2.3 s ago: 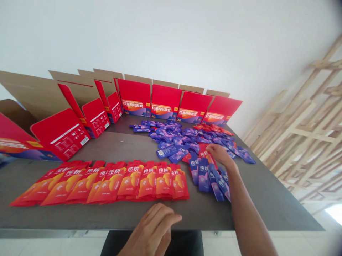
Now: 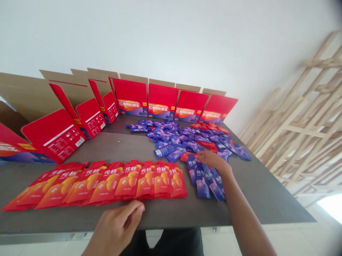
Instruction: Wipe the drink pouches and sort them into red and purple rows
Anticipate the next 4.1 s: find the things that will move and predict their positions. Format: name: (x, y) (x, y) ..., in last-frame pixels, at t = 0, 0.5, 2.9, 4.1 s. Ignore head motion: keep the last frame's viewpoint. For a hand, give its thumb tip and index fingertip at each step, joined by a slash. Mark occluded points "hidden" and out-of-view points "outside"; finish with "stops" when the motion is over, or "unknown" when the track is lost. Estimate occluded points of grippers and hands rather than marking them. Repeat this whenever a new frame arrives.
red drink pouch: hidden (203, 157) (69, 187) (69, 187)
left hand: (141, 210)/(141, 212) (157, 224)/(155, 238) (90, 186)/(90, 177) (143, 214)/(150, 211)
right hand: (196, 155)/(195, 156) (205, 151)/(204, 155) (217, 146)/(214, 146) (214, 145)/(214, 147)

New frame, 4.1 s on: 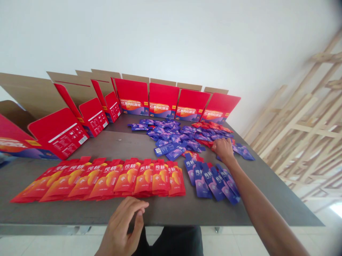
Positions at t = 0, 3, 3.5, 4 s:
red drink pouch: (209, 145) hidden (42, 182) (42, 182)
right hand: (215, 144)/(215, 146) (162, 189)/(156, 190) (199, 155)/(201, 156) (202, 152)/(205, 155)

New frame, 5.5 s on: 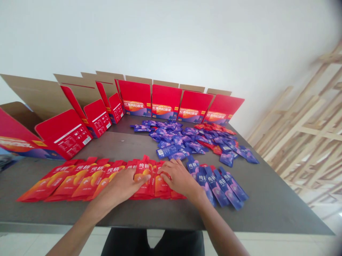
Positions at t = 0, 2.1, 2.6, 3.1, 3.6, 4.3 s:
red drink pouch: hidden (206, 145) (207, 144) (215, 149) (123, 189) (126, 178)
left hand: (148, 174)/(136, 183) (155, 233)/(160, 242) unknown
right hand: (162, 174)/(159, 174) (214, 148)/(212, 149) (211, 146)/(212, 146) (218, 148)/(218, 153) (126, 219)/(131, 222) (147, 182)/(142, 176)

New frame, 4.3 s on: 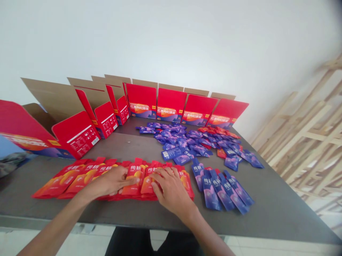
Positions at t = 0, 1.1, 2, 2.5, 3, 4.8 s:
red drink pouch: hidden hidden (216, 149) (145, 184) (112, 176) (116, 181)
left hand: (142, 182)/(124, 184) (152, 217)/(143, 234) unknown
right hand: (153, 183)/(149, 177) (208, 151)/(203, 151) (215, 145)/(216, 147) (150, 205)/(154, 213) (135, 187)/(133, 179) (227, 152)/(226, 154)

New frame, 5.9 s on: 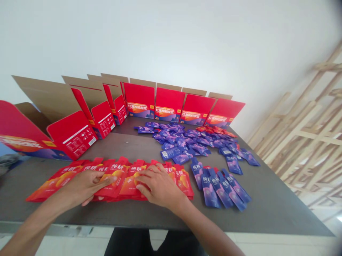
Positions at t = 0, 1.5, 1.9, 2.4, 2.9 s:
red drink pouch: (113, 178) (95, 182) stops
left hand: (119, 182)/(101, 189) (85, 188)/(70, 204) (156, 234)/(156, 238) (172, 237)/(168, 247) (176, 233)/(172, 243)
right hand: (136, 187)/(136, 182) (155, 171)/(151, 165) (216, 154)/(212, 156) (207, 169)/(203, 168) (211, 165)/(212, 167)

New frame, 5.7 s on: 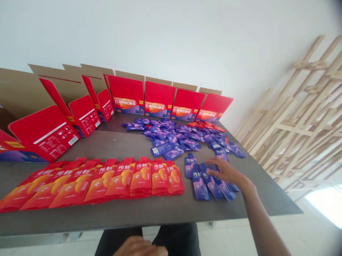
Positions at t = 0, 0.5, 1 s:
right hand: (207, 171)/(204, 164) (221, 172)/(216, 168) (217, 168)/(216, 170)

